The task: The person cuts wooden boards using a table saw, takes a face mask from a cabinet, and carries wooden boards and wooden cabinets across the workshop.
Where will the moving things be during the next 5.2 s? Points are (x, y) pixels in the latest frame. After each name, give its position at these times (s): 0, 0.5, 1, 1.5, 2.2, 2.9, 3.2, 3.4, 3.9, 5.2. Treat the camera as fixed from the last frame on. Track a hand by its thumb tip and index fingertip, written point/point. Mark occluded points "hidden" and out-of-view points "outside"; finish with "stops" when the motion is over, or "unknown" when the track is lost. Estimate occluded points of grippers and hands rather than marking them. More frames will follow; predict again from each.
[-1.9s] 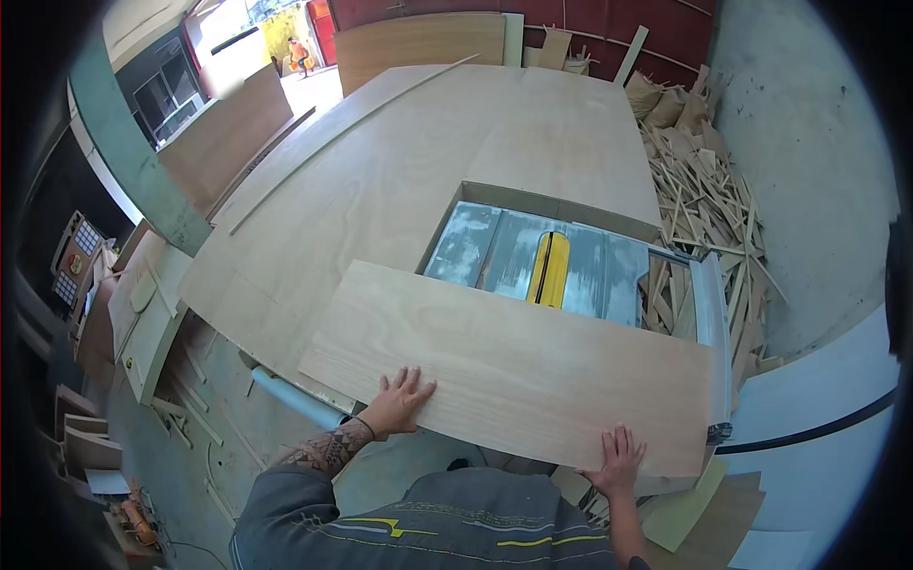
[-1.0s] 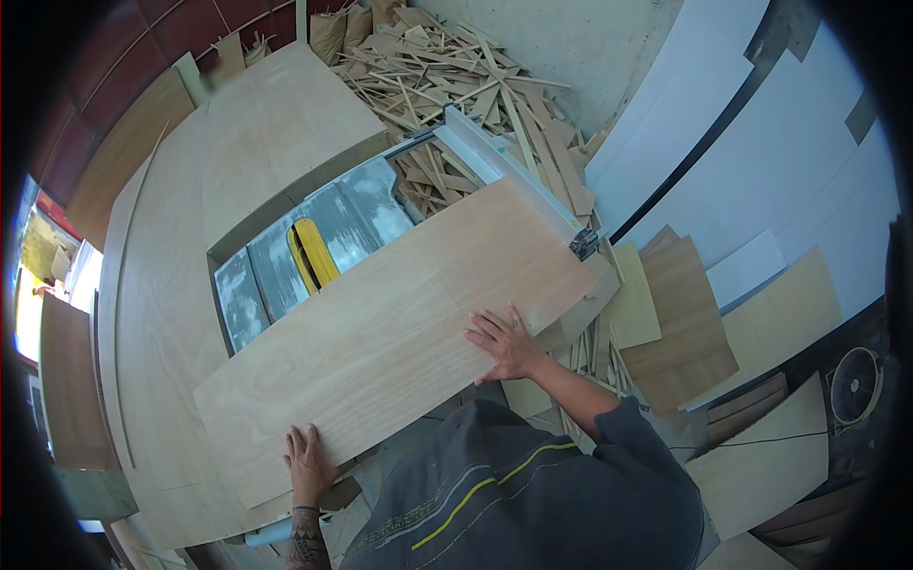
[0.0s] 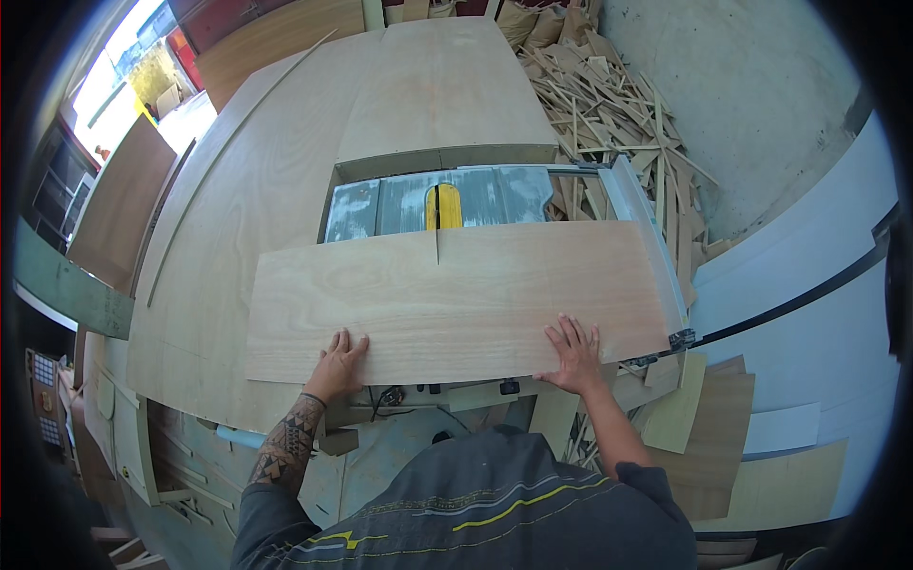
pinkish plywood board (main piece): (459, 304) (481, 287) (474, 271) (470, 250) (474, 235) (524, 199) (520, 199) (523, 197) (518, 178) (347, 204)
short plywood offcut: hidden hidden hidden hidden hidden (348, 232) (348, 232) (348, 232) (348, 232) (212, 379)
left hand: (357, 386)/(366, 337) (358, 371)/(367, 318) (357, 352)/(368, 302) (369, 324)/(376, 289) (507, 294)/(504, 268) (504, 256)/(500, 236) (506, 250)/(498, 233) (503, 249)/(499, 230) (531, 279)/(514, 267) (197, 403)/(190, 402)
right hand: (536, 378)/(552, 328) (535, 358)/(550, 308) (531, 340)/(545, 290) (530, 315)/(544, 268) (526, 298)/(536, 251) (522, 264)/(531, 221) (564, 237)/(586, 223) (598, 233)/(591, 236) (607, 219)/(594, 217) (362, 219)/(373, 215)

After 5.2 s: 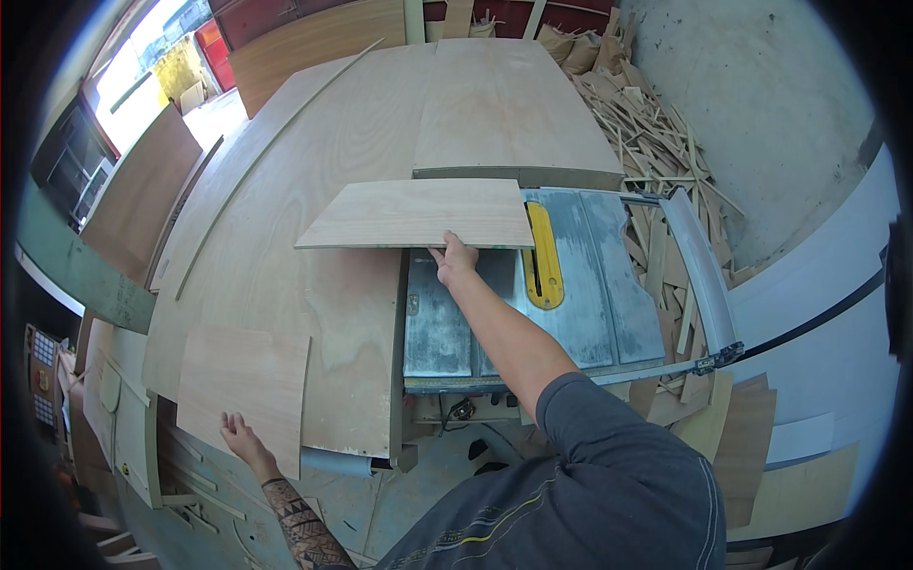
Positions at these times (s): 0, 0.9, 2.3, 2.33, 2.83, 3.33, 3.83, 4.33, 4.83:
pinkish plywood board (main piece): (425, 215) (618, 356) (664, 377) (663, 380) (661, 437) (626, 497) (677, 510) (706, 527) (720, 509)
short plywood offcut: (245, 395) (292, 416) hidden hidden hidden hidden hidden hidden hidden
left hand: (233, 422)/(222, 419) (566, 451)/(565, 407) (598, 409)/(590, 389) (596, 411)/(588, 393) (606, 449)/(597, 440) (608, 485)/(602, 474) (673, 505)/(672, 494) (712, 519)/(713, 512) (714, 514)/(716, 508)
right hand: (442, 232)/(450, 229) (680, 402)/(676, 391) (675, 458)/(666, 446) (669, 460)/(658, 450) (568, 561)/(561, 564) outside outside outside outside

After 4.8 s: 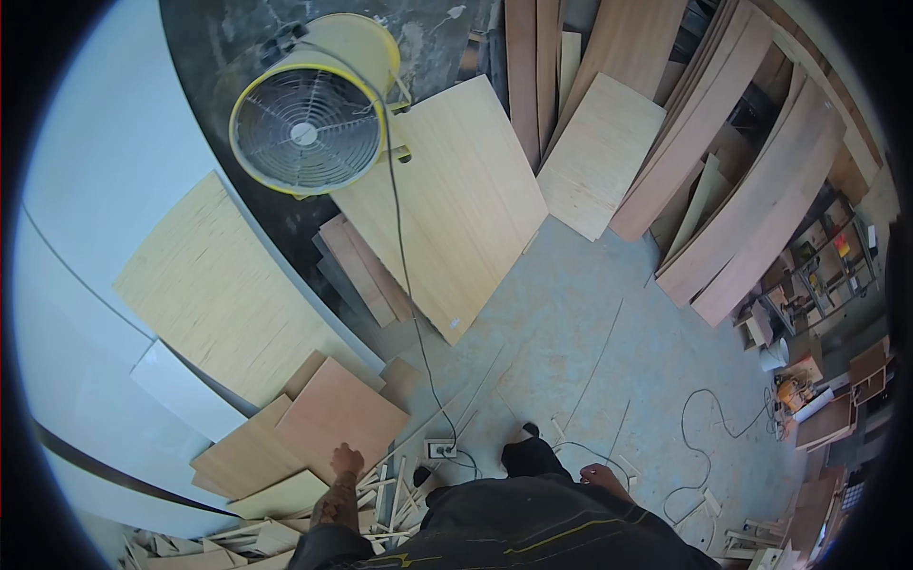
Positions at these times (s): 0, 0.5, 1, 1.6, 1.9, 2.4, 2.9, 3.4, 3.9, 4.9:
large pale plywood panel: (445, 202) (445, 202) (445, 202) (440, 184) (441, 185) (449, 175) (465, 169) (485, 175) (502, 176) (558, 181)
left hand: (355, 451)/(347, 446) (447, 409)/(441, 413) (486, 260)/(477, 260) (403, 135)/(387, 124) (402, 131)/(387, 121) (416, 113)/(412, 110) (452, 112)/(446, 104) (489, 117)/(480, 103) (526, 131)/(515, 114) (420, 276)/(405, 290)
right hand: (580, 470)/(579, 472) (602, 388)/(602, 396) (612, 292)/(606, 301) (641, 254)/(641, 261) (625, 219)/(626, 227) (615, 196)/(614, 203) (604, 168)/(603, 173) (538, 95)/(536, 79) (548, 109)/(548, 98) (590, 130)/(590, 119)

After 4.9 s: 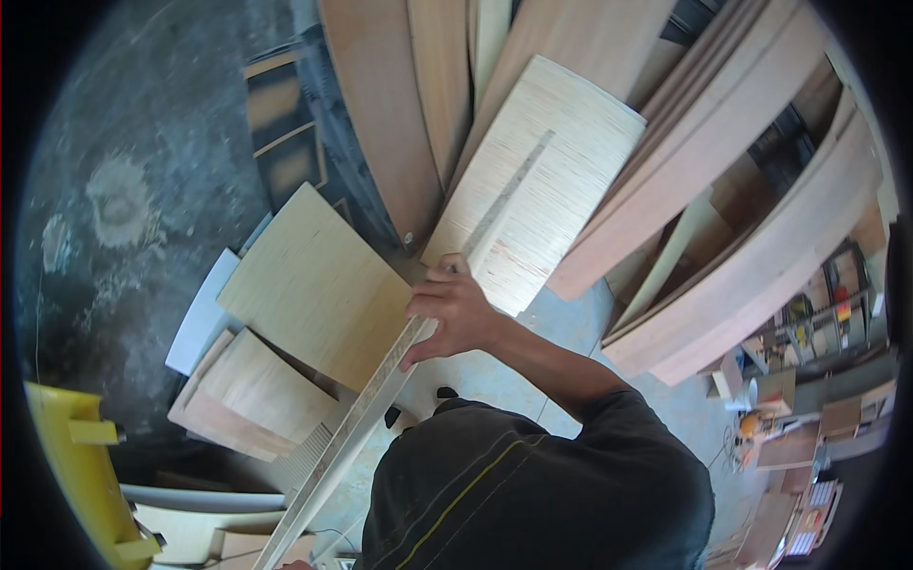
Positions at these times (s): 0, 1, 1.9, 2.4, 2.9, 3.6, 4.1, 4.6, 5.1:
large pale plywood panel: (407, 349) (474, 361) (546, 243) (536, 204) (550, 216) (523, 195) stops
left hand: (243, 557)/(240, 551) (220, 421)/(226, 402) (397, 138)/(407, 140) (443, 104)/(443, 113) (461, 313)/(455, 315) (434, 437)/(436, 449) (271, 369)/(259, 370) (227, 365)/(211, 352) (228, 374)/(217, 365)
right hand: (410, 370)/(420, 320) (646, 316)/(671, 294) (704, 255)/(722, 263) (711, 226)/(729, 238) (681, 184)/(692, 195) (581, 232)/(587, 226) (492, 321)/(496, 320) (495, 331)/(502, 334) (443, 324)/(450, 323)

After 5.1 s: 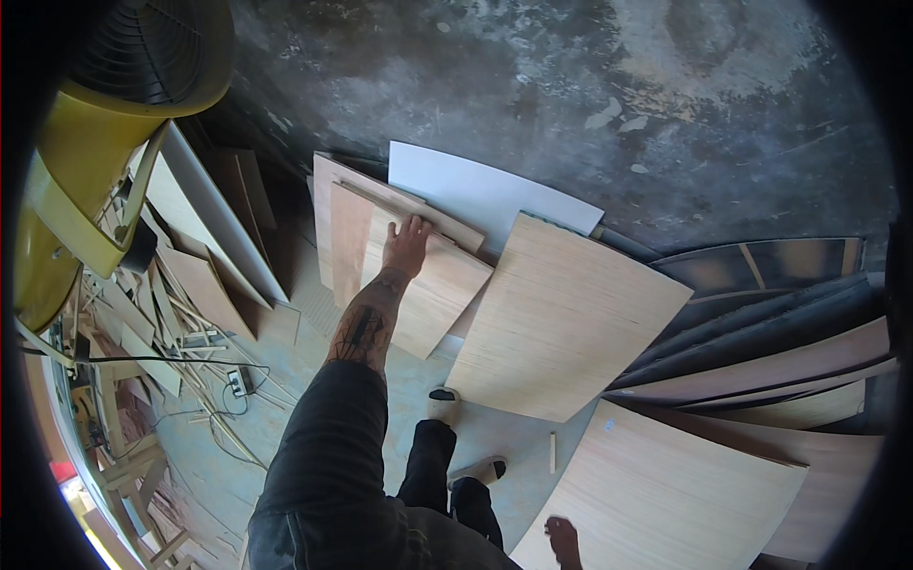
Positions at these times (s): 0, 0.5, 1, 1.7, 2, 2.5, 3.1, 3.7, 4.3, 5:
bunch of small plywood boards: (404, 281) (372, 300) (333, 348) (328, 369) (352, 452) outside outside outside (164, 562) (118, 510)
squarish pinkish plywood board: (371, 197) (371, 197) (342, 258) (475, 388) (632, 478) (588, 512) (373, 518) (171, 477) (140, 453) (108, 458)
small thick yellowish board: hidden (380, 241) (354, 285) (366, 278) stops
left hand: (411, 247)/(417, 226) (382, 303)/(392, 274) (334, 378)/(339, 369) (340, 373)/(341, 373) (367, 439)/(365, 437) outside/(364, 568) outside outside (186, 568)/outside (136, 501)/(137, 500)
right hand: (548, 517)/(548, 516) (472, 291)/(484, 267) (411, 303)/(419, 296) (597, 454)/(604, 433) (687, 497)/(692, 482) (653, 490)/(658, 477) (446, 533)/(444, 518) (172, 476)/(170, 465) (127, 444)/(126, 435) (85, 457)/(84, 452)

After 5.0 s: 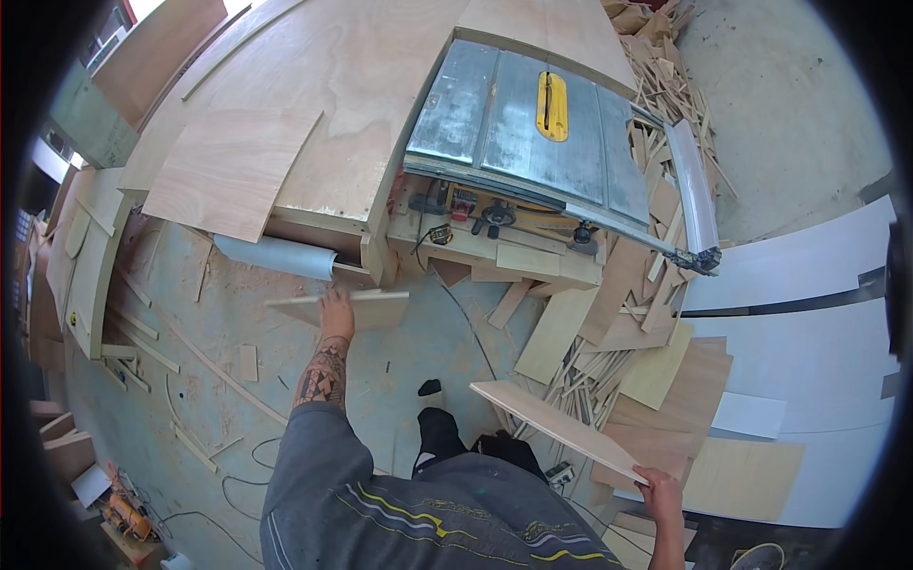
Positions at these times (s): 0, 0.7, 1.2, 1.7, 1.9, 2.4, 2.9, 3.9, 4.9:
squarish pinkish plywood board: (559, 427) (606, 416) (666, 323) (614, 274) (587, 273) (529, 252) (570, 259) (617, 245) (614, 234)
left hand: (348, 305)/(347, 300) (490, 380)/(494, 383) (552, 345)/(552, 301) (467, 257)/(468, 250) (423, 313)/(436, 315) (421, 305)/(409, 296) (458, 273)/(436, 248) (504, 237)/(493, 217) (510, 223)/(497, 204)
right hand: (640, 487)/(638, 473) (700, 483)/(695, 470) (719, 438)/(723, 416) (636, 406)/(645, 378) (572, 412)/(582, 388) (596, 326)/(630, 330) (616, 341)/(614, 339) (629, 350)/(662, 324) (622, 324)/(628, 288)

